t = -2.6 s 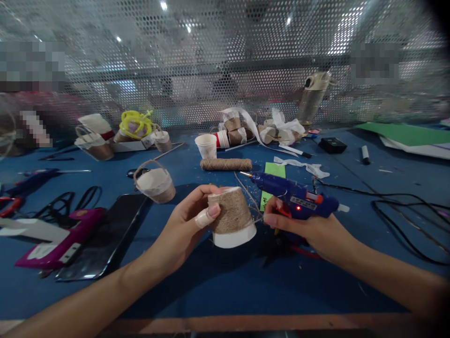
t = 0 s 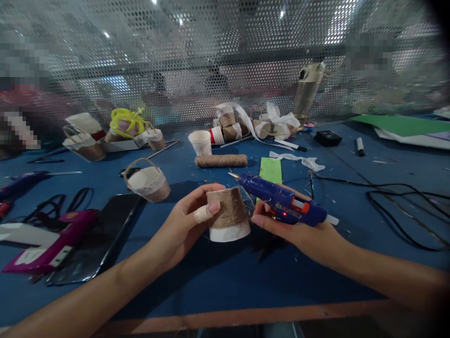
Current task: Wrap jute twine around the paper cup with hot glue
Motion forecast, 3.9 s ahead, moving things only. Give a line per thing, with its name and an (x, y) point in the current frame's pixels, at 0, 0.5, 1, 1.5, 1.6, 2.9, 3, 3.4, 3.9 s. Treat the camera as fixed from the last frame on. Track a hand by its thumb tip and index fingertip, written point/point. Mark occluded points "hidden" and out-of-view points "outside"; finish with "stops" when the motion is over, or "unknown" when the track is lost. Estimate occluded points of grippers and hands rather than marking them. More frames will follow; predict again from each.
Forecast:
twine-wrapped paper cup: (229, 214) (230, 218) (231, 217) (219, 206) (216, 203) (206, 205) stops
blue hot glue gun: (284, 201) (286, 201) (287, 202) (307, 200) (312, 212) (303, 227) (303, 226) (306, 231) (303, 232)
left hand: (222, 202)/(223, 191) (222, 211)/(223, 196) (227, 208)/(230, 193) (209, 198)/(219, 194) (205, 197)/(217, 188) (200, 197)/(203, 176) (201, 197)/(204, 176) (202, 200)/(199, 182) (205, 201)/(201, 185)
right hand: (252, 218)/(263, 215) (254, 221)/(268, 207) (251, 218)/(264, 216) (269, 213)/(281, 213) (271, 220)/(284, 229) (280, 230)/(293, 237) (280, 229)/(293, 237) (279, 234)/(292, 242) (279, 233)/(296, 240)

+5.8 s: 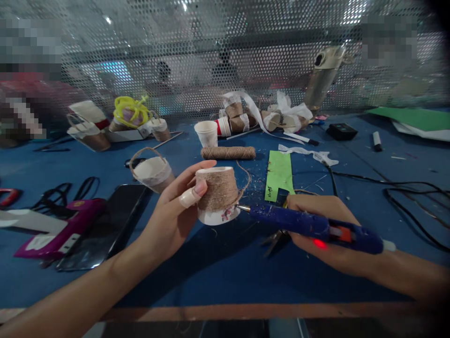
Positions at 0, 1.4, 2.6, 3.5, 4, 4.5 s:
twine-wrapped paper cup: (218, 195) (230, 202) (227, 197) (235, 207) (240, 210) (243, 214)
blue hot glue gun: (314, 226) (310, 189) (309, 199) (309, 189) (306, 188) (304, 195)
left hand: (209, 180)/(214, 165) (220, 188)/(224, 177) (221, 184)/(220, 173) (230, 197)/(229, 182) (231, 203)/(232, 186) (234, 208)/(234, 190)
right hand: (290, 228)/(306, 236) (269, 210)/(269, 186) (269, 227)/(276, 220) (267, 209)/(279, 205) (266, 211)/(276, 204) (269, 213)/(283, 204)

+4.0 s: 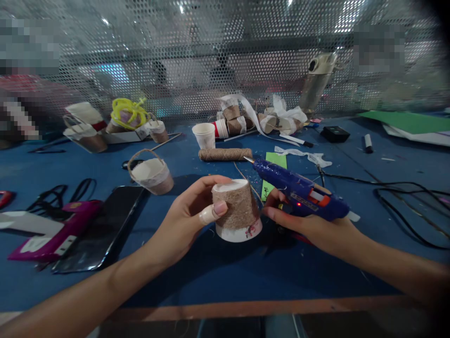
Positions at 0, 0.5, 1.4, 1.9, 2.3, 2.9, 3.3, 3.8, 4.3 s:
twine-wrapped paper cup: (236, 210) (239, 214) (237, 209) (229, 202) (227, 203) (215, 198) stops
blue hot glue gun: (300, 189) (297, 195) (304, 205) (319, 186) (314, 192) (313, 225) (309, 227) (304, 225) (304, 230)
left hand: (228, 203)/(229, 187) (231, 208)/(231, 191) (230, 198)/(236, 186) (225, 190)/(230, 186) (220, 186)/(230, 184) (214, 180)/(222, 181) (218, 187)/(215, 186) stops
right hand: (261, 211)/(272, 204) (265, 212)/(277, 204) (266, 225)/(276, 214) (278, 192)/(285, 189) (272, 199)/(275, 189) (283, 228)/(299, 234) (283, 229)/(298, 235) (283, 227)/(297, 232) (282, 230)/(299, 235)

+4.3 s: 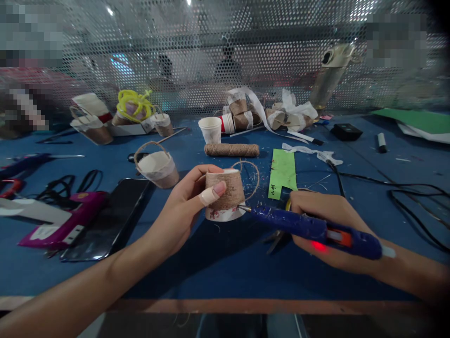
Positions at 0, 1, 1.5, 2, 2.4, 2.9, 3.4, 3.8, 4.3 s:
twine-wrapped paper cup: (225, 195) (224, 193) (223, 195) (221, 194) (225, 195) (222, 192) (222, 192) (226, 198) (246, 226)
blue hot glue gun: (315, 229) (315, 225) (316, 234) (319, 227) (327, 239) (326, 226) (326, 220) (339, 199) (307, 190)
left hand: (226, 183)/(220, 178) (221, 179)/(216, 176) (221, 182)/(216, 177) (215, 174)/(216, 172) (215, 175)/(220, 170) (210, 170)/(216, 165) (207, 167)/(216, 163) (214, 174)/(223, 171) (247, 197)/(248, 197)
right hand: (291, 229)/(310, 234) (293, 225)/(311, 232) (291, 232)/(313, 236) (293, 227)/(316, 235) (294, 234)/(320, 239) (297, 226)/(320, 236) (298, 223)/(312, 235) (292, 208)/(301, 215) (276, 204)/(275, 197)

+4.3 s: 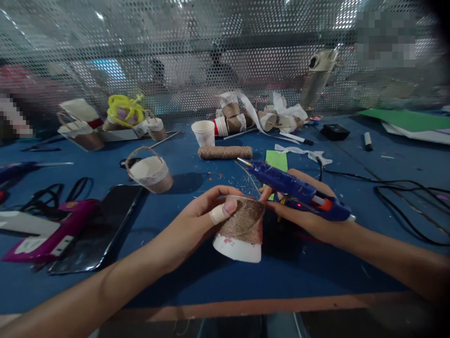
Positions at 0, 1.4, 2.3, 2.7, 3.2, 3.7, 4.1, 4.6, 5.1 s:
twine-wrapped paper cup: (240, 228) (230, 207) (240, 210) (241, 211) (241, 213) (238, 211) (234, 206) (233, 208) (231, 205)
blue hot glue gun: (297, 191) (308, 186) (304, 188) (304, 191) (301, 192) (297, 188) (296, 182) (283, 189) (338, 169)
jute twine spool: (225, 152) (225, 152) (225, 152) (225, 152) (225, 152) (225, 152) (225, 152) (225, 152) (235, 160)
left hand: (239, 199)/(241, 199) (222, 188)/(220, 182) (227, 198)/(225, 187) (227, 203)/(226, 192) (222, 195)/(230, 191) (233, 198)/(233, 185) (222, 194)/(227, 179) (230, 192)/(243, 187) (226, 192)/(236, 182)
right hand: (268, 205)/(267, 198) (267, 207)/(282, 209) (266, 212)/(284, 205) (267, 210)/(277, 203) (267, 217)/(280, 203) (265, 208)/(275, 202) (267, 205)/(265, 188) (262, 218)/(258, 189) (285, 183)/(298, 183)

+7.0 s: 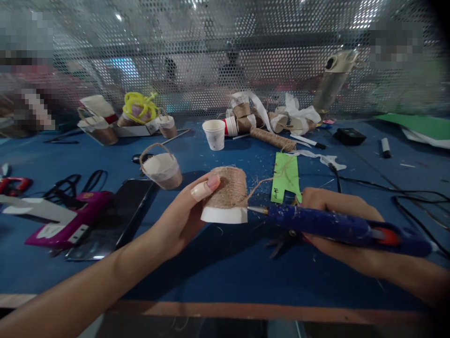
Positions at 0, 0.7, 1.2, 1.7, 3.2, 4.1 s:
blue hot glue gun: (343, 228) (341, 236) (339, 239) (334, 241) (332, 241) (330, 240)
left hand: (223, 177)/(238, 176) (226, 179)/(239, 182) (231, 183)/(239, 181) (230, 186)/(232, 177) (232, 185)/(232, 175) (224, 180)/(233, 173)
right hand: (300, 229)/(316, 238) (304, 233)/(327, 240) (305, 237)/(327, 243) (302, 239)/(321, 243) (300, 237)/(324, 243) (299, 236)/(326, 243)

